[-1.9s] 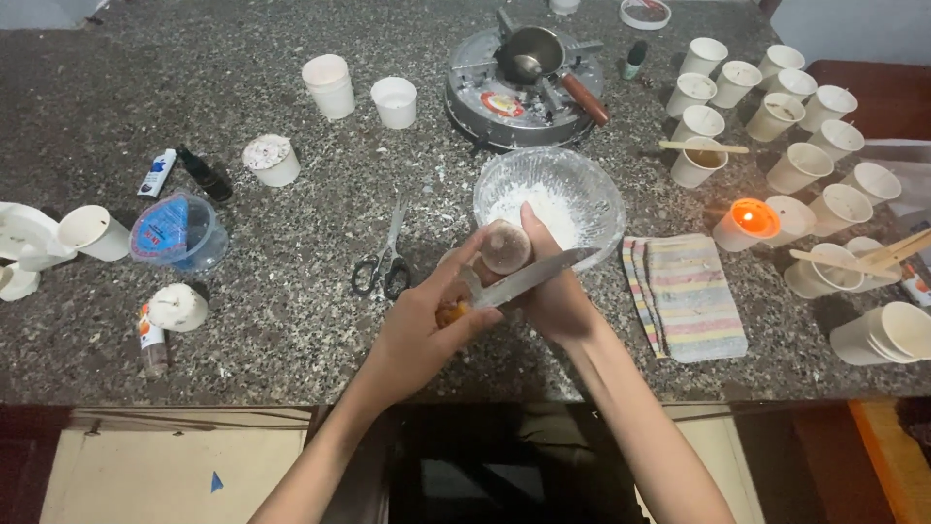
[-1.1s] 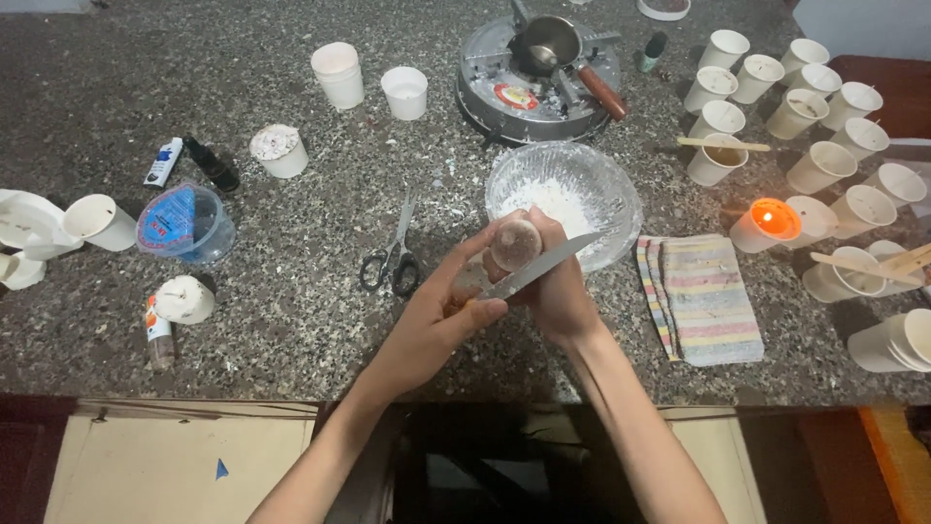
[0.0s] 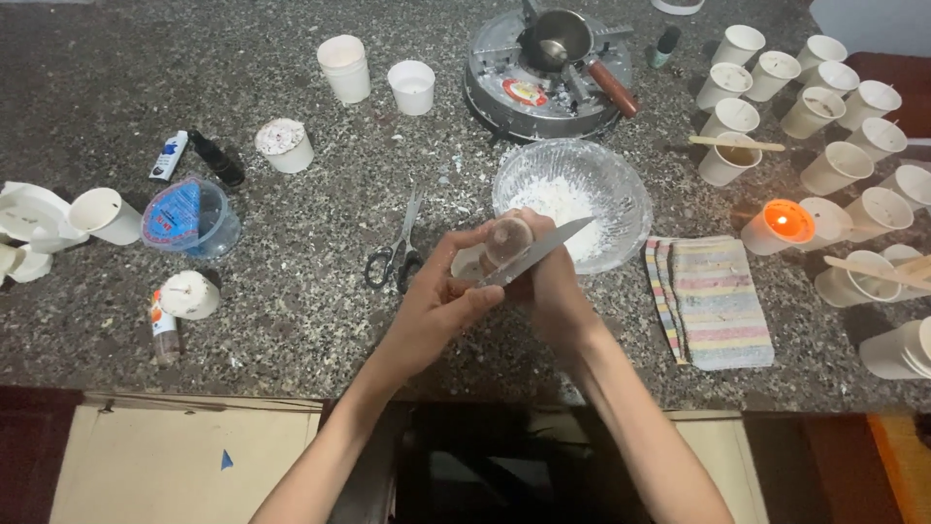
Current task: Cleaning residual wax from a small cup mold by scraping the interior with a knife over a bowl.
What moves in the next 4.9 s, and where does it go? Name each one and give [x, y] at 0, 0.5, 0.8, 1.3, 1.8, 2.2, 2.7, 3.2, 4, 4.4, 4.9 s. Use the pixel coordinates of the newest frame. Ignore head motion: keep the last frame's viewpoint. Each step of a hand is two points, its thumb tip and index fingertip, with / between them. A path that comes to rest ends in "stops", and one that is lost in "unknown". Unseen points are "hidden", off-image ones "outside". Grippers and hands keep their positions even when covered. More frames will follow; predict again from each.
knife with orange handle: [506, 274] [503, 265] [504, 265] [498, 262] [499, 255] [499, 253] [489, 250] [485, 249] [502, 267] stops
left hand: [500, 288]/[497, 231] [497, 281]/[495, 229] [497, 278]/[497, 230] [492, 271]/[496, 229] [492, 269]/[498, 227] [493, 267]/[500, 230] [484, 260]/[497, 230] [474, 259]/[491, 235] [499, 280]/[492, 215] stops
right hand: [520, 206]/[468, 233] [516, 207]/[488, 233] [512, 212]/[495, 239] [511, 199]/[493, 237] [521, 204]/[498, 239] [525, 192]/[493, 240] [523, 198]/[503, 241] [530, 212]/[502, 223] [539, 198]/[493, 223] [535, 200]/[499, 217] [541, 205]/[499, 221]

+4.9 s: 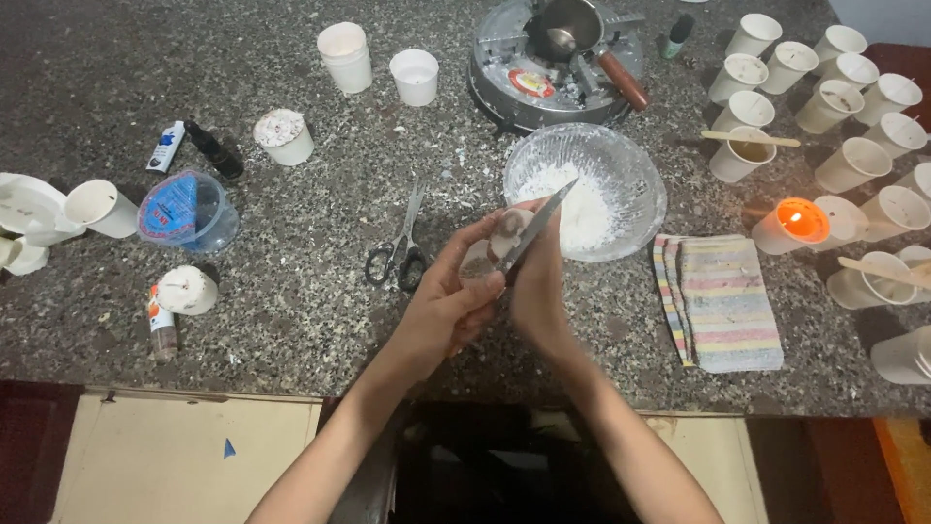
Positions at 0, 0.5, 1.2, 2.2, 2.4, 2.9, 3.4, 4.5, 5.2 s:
knife with orange handle: [506, 263] [506, 264] [502, 259] [498, 254] [497, 255] [497, 255] [495, 255] [502, 258] [486, 264]
left hand: [502, 275]/[503, 217] [504, 271]/[505, 229] [495, 267]/[492, 241] [490, 259]/[485, 246] [488, 260]/[483, 246] [488, 261]/[487, 246] [488, 260]/[490, 240] [492, 266]/[499, 242] [483, 257]/[504, 233]
right hand: [549, 204]/[505, 219] [544, 213]/[508, 220] [536, 200]/[494, 221] [533, 211]/[491, 233] [536, 203]/[493, 231] [539, 206]/[499, 231] [532, 186]/[503, 253] [500, 217]/[507, 260] [519, 215]/[501, 260]

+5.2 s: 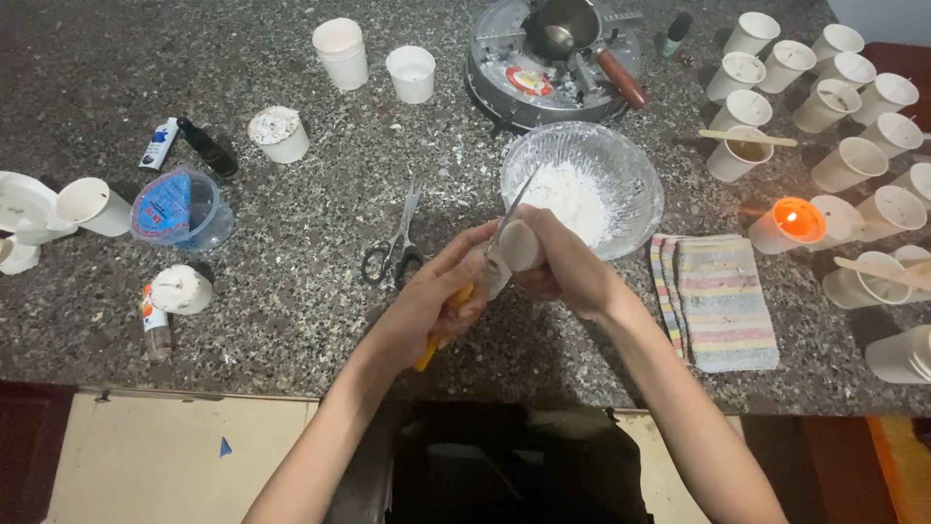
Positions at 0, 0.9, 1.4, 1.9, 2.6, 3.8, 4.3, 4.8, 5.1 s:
knife with orange handle: [482, 262] [483, 231] [487, 229] [450, 177] [352, 69] [563, 138] [622, 140] [627, 159] [629, 157]
round white wax block: [518, 245] [556, 237] [560, 244] [587, 235] [561, 227] [622, 134] [620, 144] [637, 146] [622, 153]
small white plastic cup: [490, 275] [490, 275] [488, 270] [452, 213] hidden [372, 90] stops
left hand: [479, 255]/[500, 231] [506, 268]/[508, 254] [506, 298]/[481, 192] [474, 243]/[422, 150] [356, 110]/[302, 52] [556, 130]/[579, 165] [614, 164]/[594, 109] [624, 175]/[620, 124] [627, 169]/[624, 124]
right hand: [515, 213]/[497, 258] [577, 197]/[527, 230] [576, 212]/[525, 230] [618, 192]/[552, 235] [566, 202]/[544, 239] [650, 107]/[592, 120] [646, 113]/[594, 134] [675, 109]/[616, 143] [649, 127]/[595, 159]

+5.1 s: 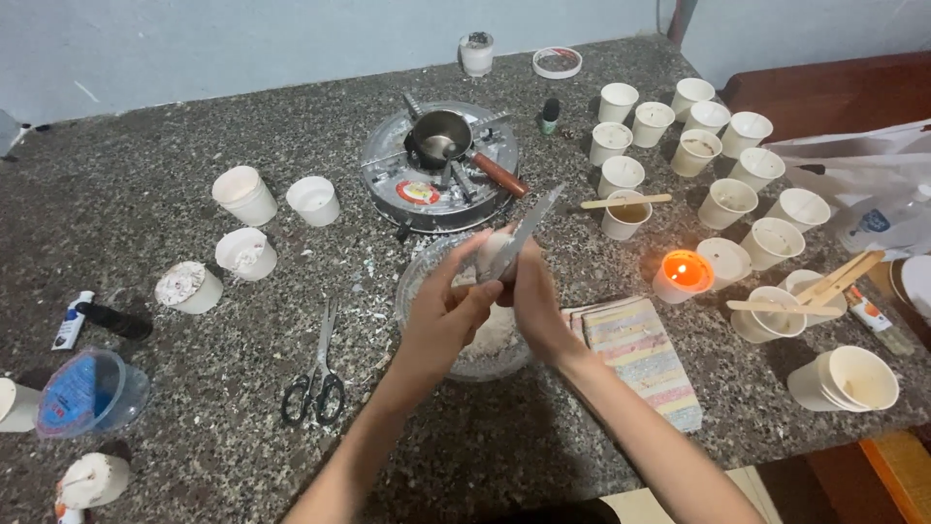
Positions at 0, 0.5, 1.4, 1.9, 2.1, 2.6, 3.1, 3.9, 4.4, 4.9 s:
knife with orange handle: [499, 265] [499, 271] [503, 270] [487, 270] [484, 272] [468, 274] [464, 261] [496, 262] stops
round white wax block: [498, 256] [502, 255] [498, 257] [500, 253] [499, 253] [483, 252] [501, 243] [507, 230] [510, 231] [502, 239]
left hand: [495, 280]/[491, 232] [494, 282]/[496, 234] [493, 281]/[498, 246] [478, 271]/[493, 253] [474, 267]/[488, 256] [462, 260]/[481, 251] [455, 261]/[480, 245] [490, 282]/[482, 222] [494, 291]/[488, 225] [489, 279]/[488, 238]
right hand: [512, 232]/[479, 263] [519, 238]/[494, 256] [524, 249]/[493, 253] [502, 244]/[498, 256] [500, 244]/[490, 249] [480, 252]/[484, 244] [533, 201]/[479, 239] [516, 215]/[484, 219] [522, 216]/[490, 221] [507, 221]/[485, 234]

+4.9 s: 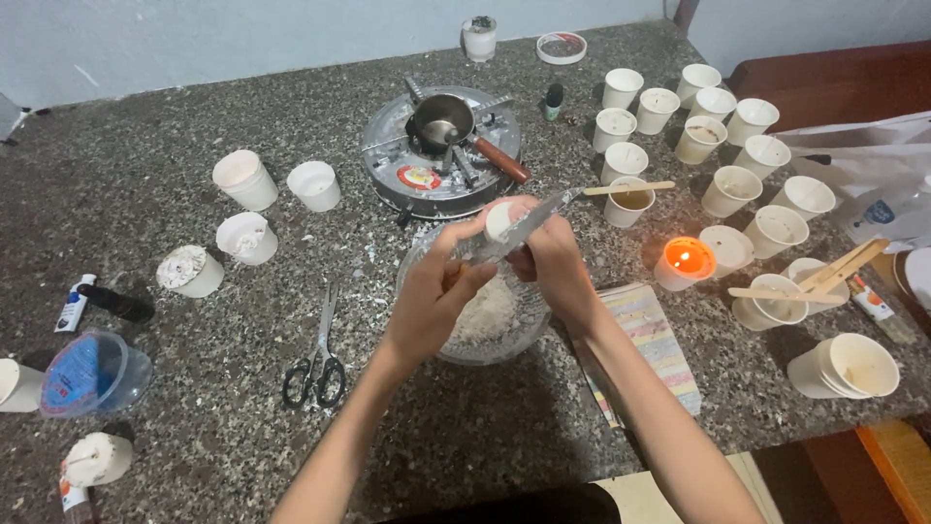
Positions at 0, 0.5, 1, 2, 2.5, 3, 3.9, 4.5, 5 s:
knife with orange handle: [499, 249] [481, 238] [497, 250] [447, 263] [457, 233] [460, 224] [484, 245] stops
left hand: [491, 263]/[490, 222] [480, 251]/[486, 224] [491, 267]/[486, 212] [449, 245]/[488, 274] [440, 238]/[471, 282] [441, 233]/[468, 266] [476, 258]/[445, 295] stops
right hand: [510, 205]/[487, 218] [502, 220]/[487, 230] [514, 201]/[496, 217] [484, 226]/[495, 212] [489, 234]/[504, 221] [498, 218]/[506, 214] [506, 226]/[505, 211] [493, 234]/[500, 240] [497, 228]/[502, 228]

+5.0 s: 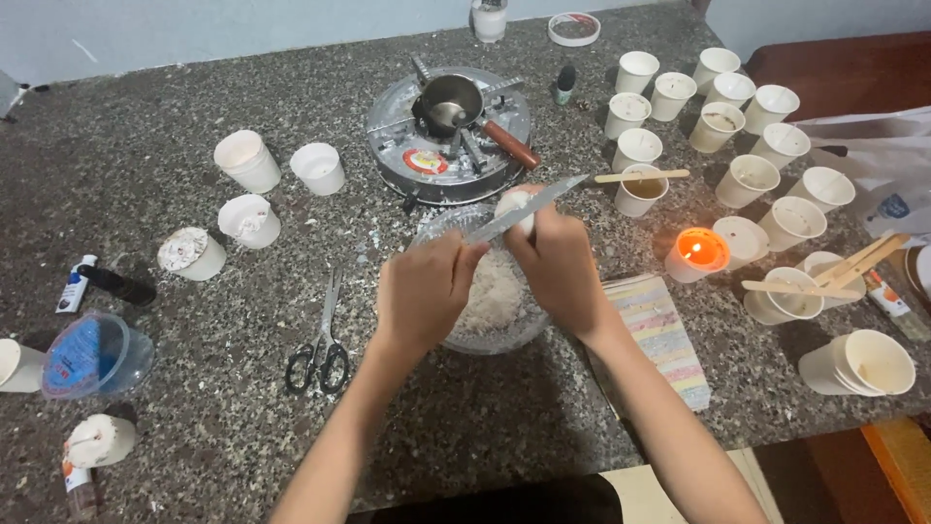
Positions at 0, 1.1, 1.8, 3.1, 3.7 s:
right hand: [507, 214]/[512, 214] [510, 210]/[521, 211] [518, 227]/[522, 241] [505, 219]/[512, 225] [513, 215]/[521, 197]

